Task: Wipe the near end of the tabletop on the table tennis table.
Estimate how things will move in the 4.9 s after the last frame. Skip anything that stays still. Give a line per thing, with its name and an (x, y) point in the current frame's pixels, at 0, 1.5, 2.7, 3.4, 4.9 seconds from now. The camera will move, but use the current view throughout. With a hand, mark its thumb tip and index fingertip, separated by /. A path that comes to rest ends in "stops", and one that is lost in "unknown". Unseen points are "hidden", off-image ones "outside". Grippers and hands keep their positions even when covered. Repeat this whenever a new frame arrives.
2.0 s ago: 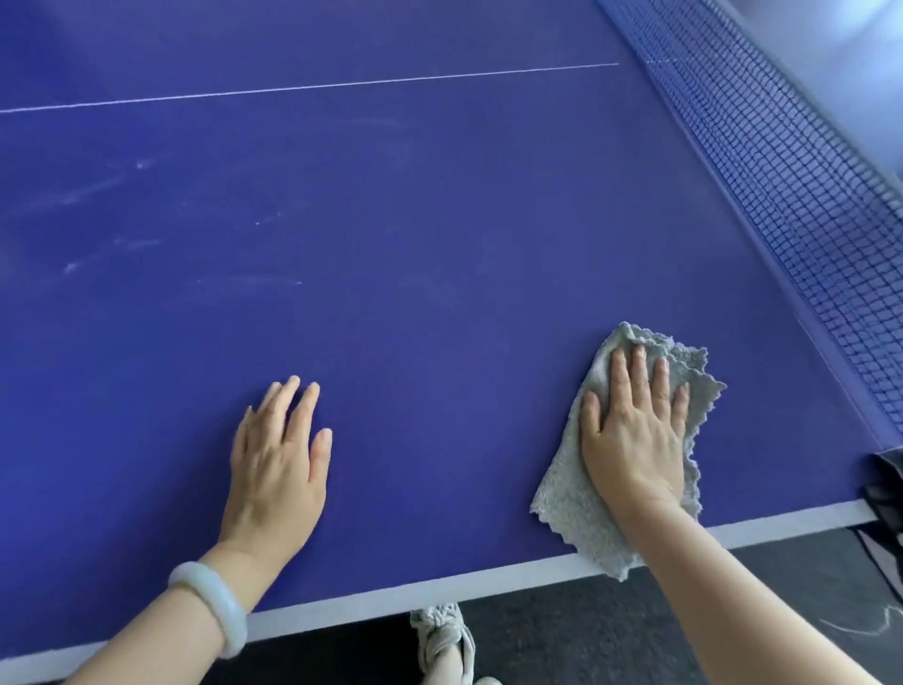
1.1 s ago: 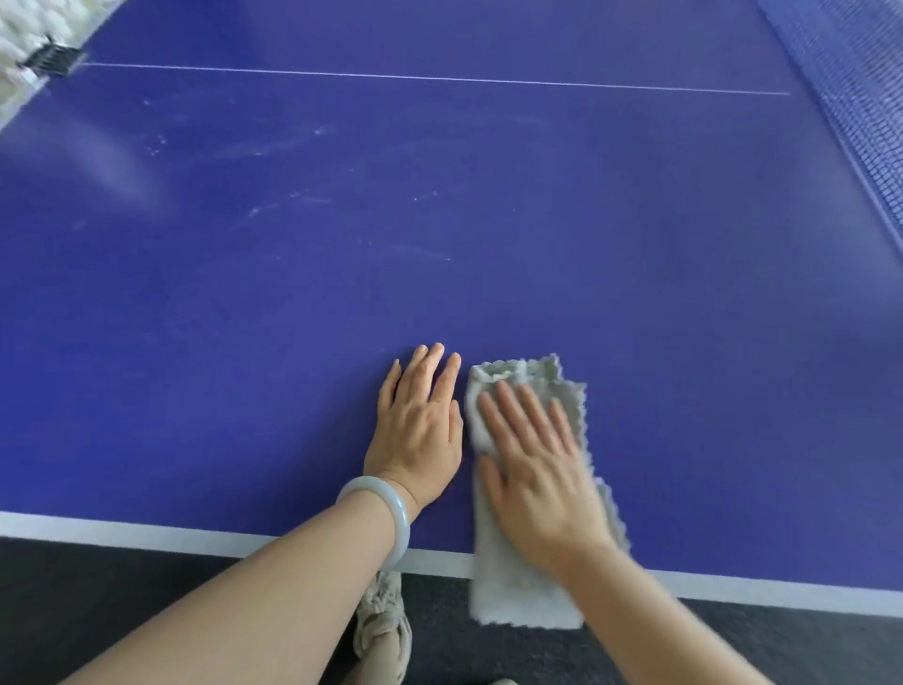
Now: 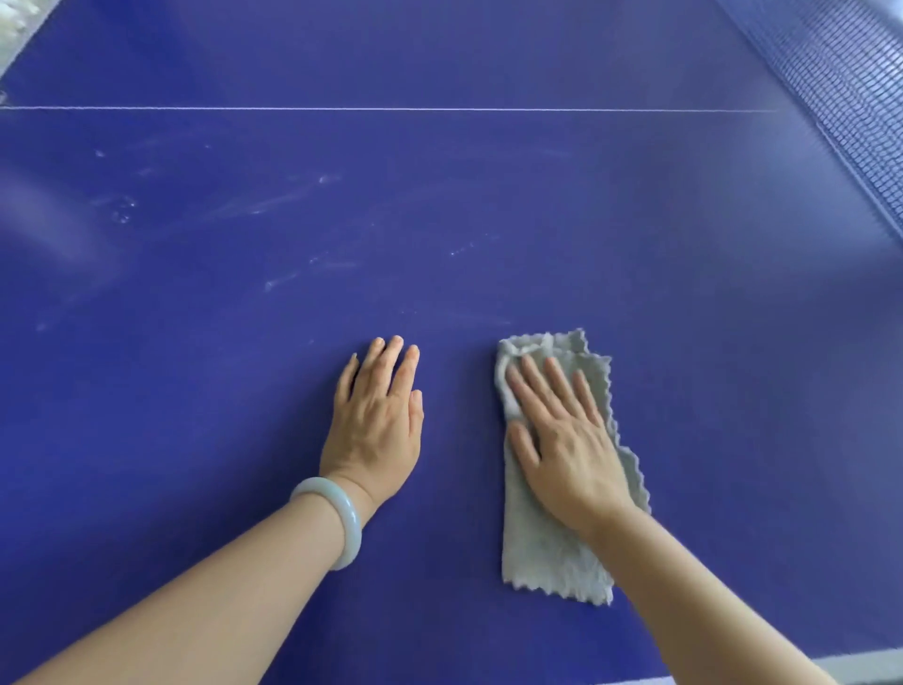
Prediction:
grey cleaning cloth: (564, 466) (799, 554) (501, 386) (649, 371) (590, 166)
left hand: (411, 389)/(405, 353) (405, 396)/(405, 356) (404, 394)/(406, 359) (435, 366)/(418, 350) (520, 306)/(513, 274)
right hand: (515, 417)/(514, 362) (765, 486)/(796, 444) (457, 347)/(464, 297) (602, 340)/(590, 297) (561, 136)/(564, 110)

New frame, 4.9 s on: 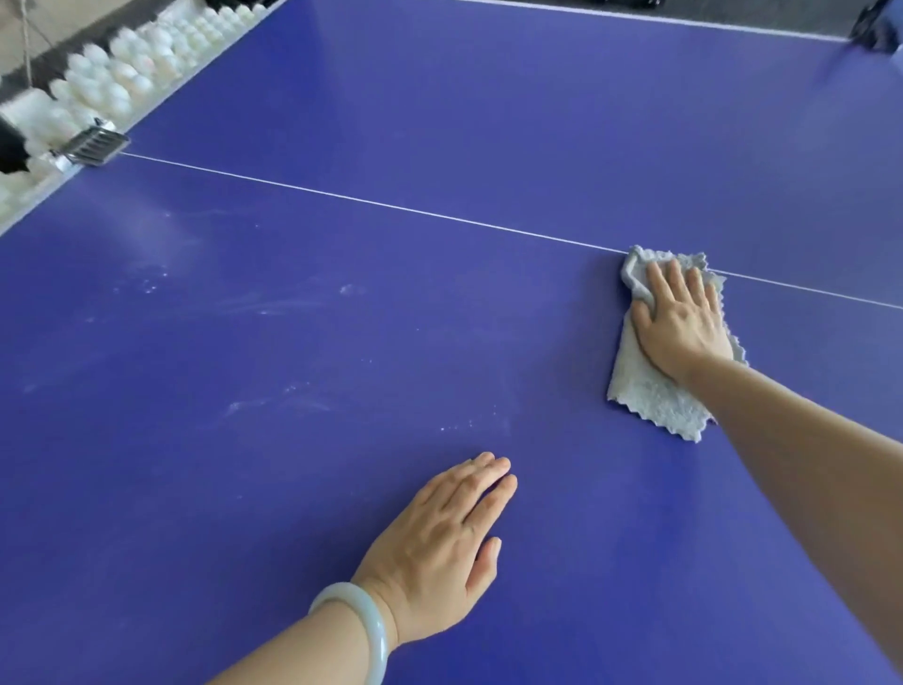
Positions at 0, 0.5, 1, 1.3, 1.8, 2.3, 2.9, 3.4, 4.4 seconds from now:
grey cleaning cloth: (673, 343) (571, 484) (519, 533) (461, 458) (512, 592) outside (538, 529) (414, 400) (408, 276)
left hand: (495, 541)/(507, 481) (486, 528)/(507, 478) (554, 534)/(558, 462) (486, 451)/(485, 389) (559, 589)/(545, 507) outside/(550, 637) (588, 539)/(598, 470) (443, 389)/(441, 340) (429, 258)/(430, 224)
right hand: (642, 299)/(658, 265) (523, 439)/(520, 382) (638, 468)/(661, 420) (601, 472)/(616, 421) (586, 472)/(614, 421) (588, 474)/(615, 424) (613, 466)/(613, 421) (598, 434)/(609, 411) (547, 318)/(586, 292)

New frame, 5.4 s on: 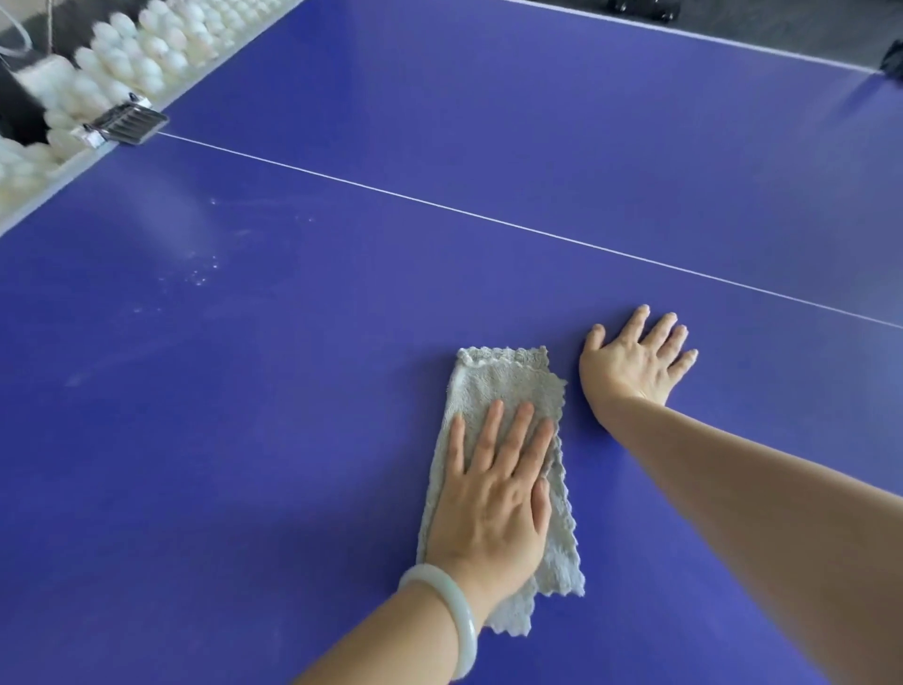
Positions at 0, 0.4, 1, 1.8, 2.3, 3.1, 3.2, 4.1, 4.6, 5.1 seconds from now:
grey cleaning cloth: (501, 483) (497, 481) (483, 594) outside outside outside outside outside outside outside
left hand: (543, 479)/(546, 418) (544, 477)/(537, 411) (520, 591)/(498, 515) outside/(352, 616) outside/(229, 606) outside outside outside outside outside
right hand: (603, 329)/(650, 310) (566, 453)/(591, 405) (546, 462)/(571, 417) (525, 469)/(570, 420) (452, 645)/(461, 563) (418, 661)/(450, 568) (417, 660)/(449, 569) (290, 650)/(307, 564) (293, 648)/(310, 563) (266, 666)/(301, 567)

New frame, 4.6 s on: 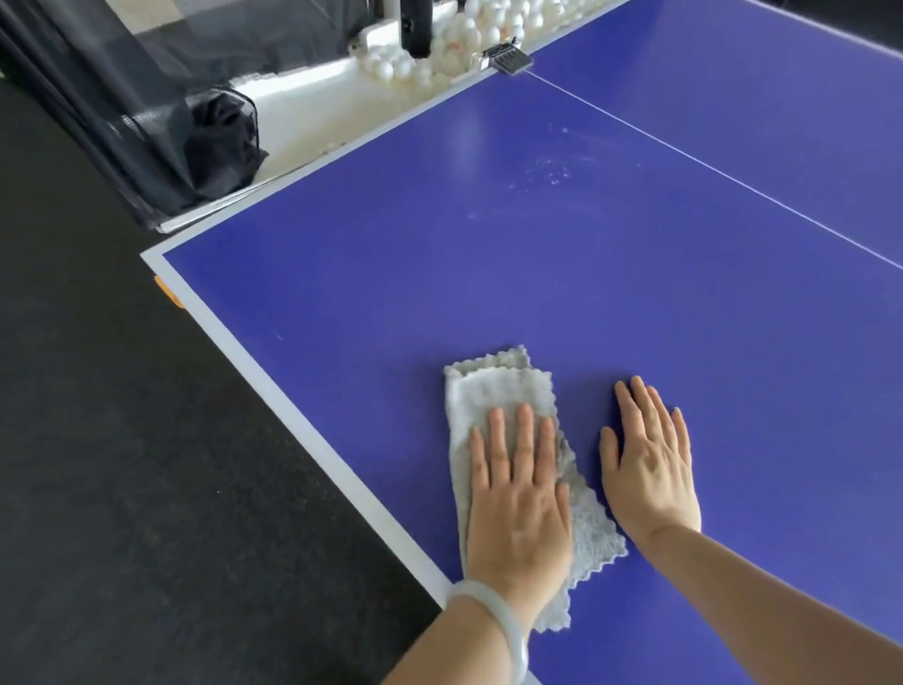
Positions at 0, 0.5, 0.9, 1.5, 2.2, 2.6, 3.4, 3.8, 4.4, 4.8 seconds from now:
grey cleaning cloth: (522, 487) (397, 392) (542, 330) (510, 302) (562, 224) (669, 312) (699, 283) (576, 264) (578, 270) (527, 202)
left hand: (562, 479)/(540, 419) (429, 382)/(416, 341) (563, 334)/(573, 295) (533, 300)/(529, 269) (586, 224)/(587, 198) (699, 324)/(719, 293) (730, 288)/(751, 263) (599, 262)/(600, 236) (601, 276)/(608, 244) (553, 198)/(552, 175)
right hand: (612, 429)/(629, 385) (609, 424)/(627, 383) (621, 428)/(633, 393) (742, 322)/(787, 318) (733, 324)/(774, 316) (735, 323)/(777, 316) (742, 321)/(773, 316) (733, 321)/(772, 318) (690, 217)/(719, 209) (689, 224)/(719, 215)

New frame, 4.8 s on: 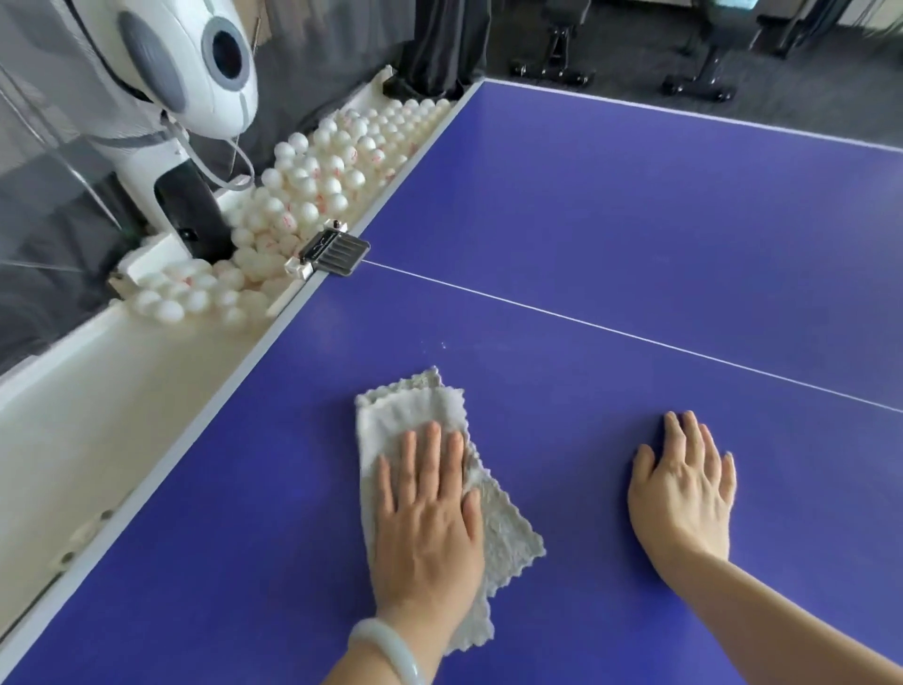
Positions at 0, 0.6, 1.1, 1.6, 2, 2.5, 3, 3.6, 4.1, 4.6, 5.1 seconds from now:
grey cleaning cloth: (435, 508) (530, 356) (445, 431) (467, 385) (308, 342) (344, 382) (462, 551) (338, 532) (303, 518) (334, 682) outside
left hand: (470, 493)/(453, 440) (556, 348)/(553, 311) (474, 422)/(461, 372) (492, 386)/(501, 343) (331, 330)/(316, 300) (365, 370)/(361, 331) (485, 551)/(490, 487) (369, 519)/(358, 460) (329, 515)/(332, 454) (372, 684)/(374, 589) outside/(509, 627)
right hand: (655, 451)/(680, 416) (651, 448)/(679, 414) (629, 440)/(657, 397) (559, 405)/(587, 372) (560, 405)/(588, 370) (557, 406)/(588, 370) (552, 406)/(585, 373) (476, 486)/(500, 434) (472, 493)/(501, 439) (474, 489)/(499, 440) (488, 485)/(491, 441)

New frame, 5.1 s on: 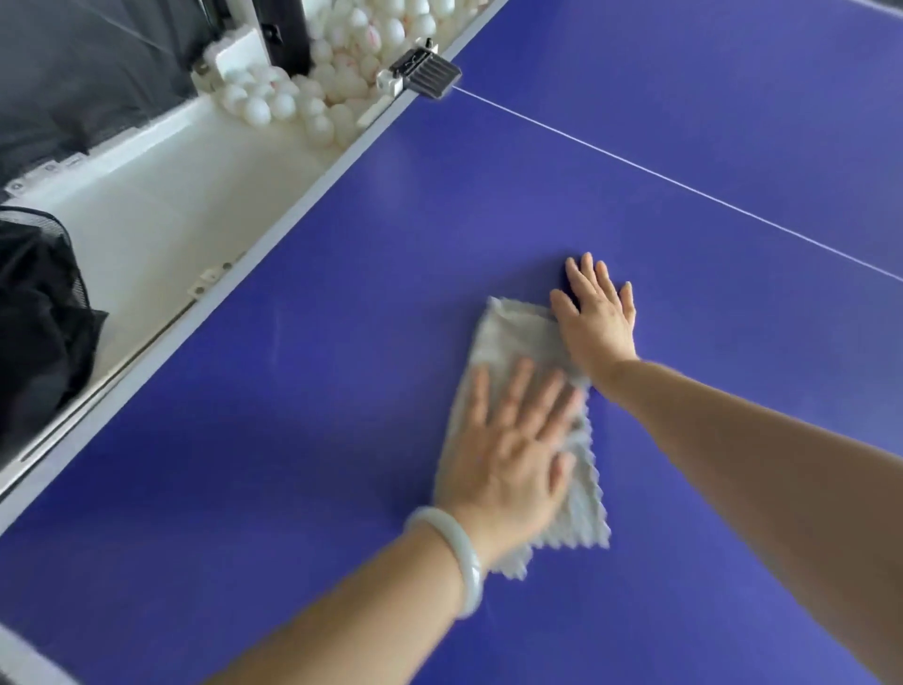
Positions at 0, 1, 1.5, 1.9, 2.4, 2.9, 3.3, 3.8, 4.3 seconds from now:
grey cleaning cloth: (522, 435) outside (491, 558) outside outside outside outside (66, 636) (311, 518)
left hand: (566, 453)/(573, 389) outside (530, 562)/(512, 488) outside/(601, 611) outside/(411, 603) outside/(360, 653) outside/(323, 640) (96, 614)/(41, 565) (340, 536)/(357, 463)
right hand: (564, 292)/(568, 261) (718, 438)/(735, 389) (709, 459)/(732, 412) (646, 566)/(659, 502) (640, 568)/(660, 504) (637, 567)/(660, 506) (479, 606)/(505, 536) (456, 587)/(508, 534) (454, 588)/(507, 537)

